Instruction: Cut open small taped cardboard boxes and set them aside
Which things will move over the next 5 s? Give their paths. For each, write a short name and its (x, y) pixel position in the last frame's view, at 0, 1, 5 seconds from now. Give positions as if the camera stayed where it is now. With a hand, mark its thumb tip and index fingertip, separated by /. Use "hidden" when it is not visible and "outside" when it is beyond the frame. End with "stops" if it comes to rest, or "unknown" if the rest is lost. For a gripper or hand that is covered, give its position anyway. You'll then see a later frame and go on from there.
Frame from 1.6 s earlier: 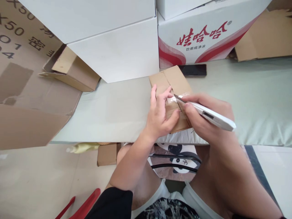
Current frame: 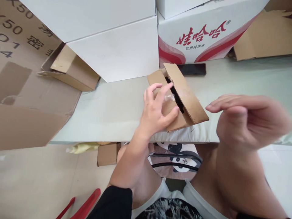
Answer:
small brown cardboard box: (178, 99) (170, 102) (172, 135)
left hand: (179, 109)/(174, 87) (147, 99)/(149, 117) unknown
right hand: (226, 105)/(219, 108) (195, 103)/(186, 96) (245, 92)/(227, 99)

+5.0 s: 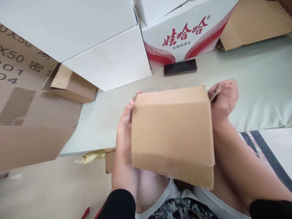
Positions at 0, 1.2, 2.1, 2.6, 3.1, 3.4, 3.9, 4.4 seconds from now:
small brown cardboard box: (172, 134) (175, 96) outside outside (249, 35) stops
small brown cardboard box: (72, 84) (72, 84) (72, 84) (72, 84) (72, 84) (72, 84) (72, 84) (74, 91)

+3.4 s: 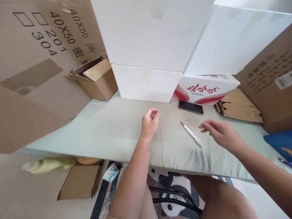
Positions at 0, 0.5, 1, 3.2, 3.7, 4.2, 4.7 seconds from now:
small brown cardboard box: (96, 79) (96, 79) (98, 86) (172, 124) (164, 121) (164, 122) (169, 124)
left hand: (158, 114)/(158, 113) (126, 112)/(127, 113) (101, 116)/(102, 117) unknown
right hand: (202, 124)/(200, 129) (118, 100)/(112, 99) (98, 95)/(94, 96) (196, 138)/(199, 141) (195, 141)/(192, 132) (206, 139)/(208, 134) (192, 143)/(190, 135)

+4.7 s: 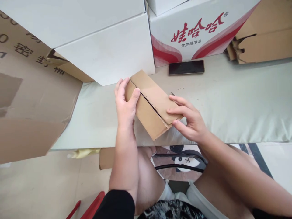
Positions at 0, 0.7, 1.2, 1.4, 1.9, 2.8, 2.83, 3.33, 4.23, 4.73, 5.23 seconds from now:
white utility knife: (173, 95) (173, 95) (173, 95) (173, 95) (173, 95) (222, 75) (229, 78) (257, 96) (217, 136) (209, 136) (211, 139)
small brown cardboard box: (151, 103) (146, 108) (155, 94) (171, 91) (159, 98) (167, 102) (170, 104) (183, 108) (177, 107) stops
left hand: (139, 89)/(129, 79) (144, 98)/(129, 85) (131, 90)/(143, 90) (149, 104)/(149, 93) (136, 95)/(135, 83) (159, 104)/(162, 94) (162, 105)/(165, 96) (180, 112)/(176, 93) (174, 113)/(173, 94) stops
right hand: (170, 123)/(166, 114) (171, 114)/(164, 107) (178, 113)/(174, 91) (183, 114)/(181, 94) (174, 121)/(162, 111) (215, 82)/(216, 75) (224, 81)/(222, 74) (232, 92)/(229, 95) (187, 114)/(184, 110) (186, 115)/(186, 114) (187, 117)/(186, 116)

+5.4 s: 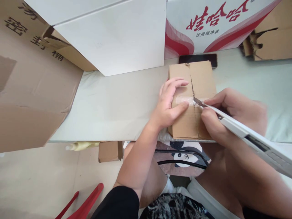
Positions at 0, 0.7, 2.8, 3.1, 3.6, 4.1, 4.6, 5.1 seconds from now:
white utility knife: (244, 133) (245, 135) hidden (239, 98) (241, 98) (212, 99) (215, 95) (221, 87)
small brown cardboard box: (193, 100) (193, 101) (180, 98) (179, 97) (179, 96) (178, 97) (195, 134) (207, 162)
left hand: (191, 104)/(189, 85) (192, 103)/(188, 85) (172, 108)/(171, 78) (169, 104)/(165, 77) (168, 103)/(167, 79) (164, 106)/(162, 79) (142, 116)/(147, 80) (161, 116)/(183, 96)

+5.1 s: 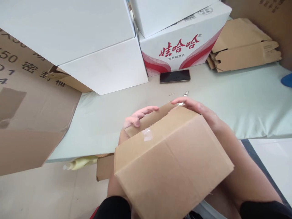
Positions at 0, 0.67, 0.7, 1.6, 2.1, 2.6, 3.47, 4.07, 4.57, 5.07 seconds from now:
small brown cardboard box: (173, 161) (177, 154) (177, 154) (180, 142) (187, 131) (176, 120) (162, 107) (158, 101) (163, 103) (170, 111)
left hand: (140, 127)/(157, 109) (147, 126)/(159, 111) (147, 127)/(161, 112) (144, 115)/(158, 109) (152, 113)/(150, 107) unknown
right hand: (194, 103)/(172, 104) (204, 94)/(194, 102) (202, 95)/(196, 103) (205, 100)/(205, 101) unknown

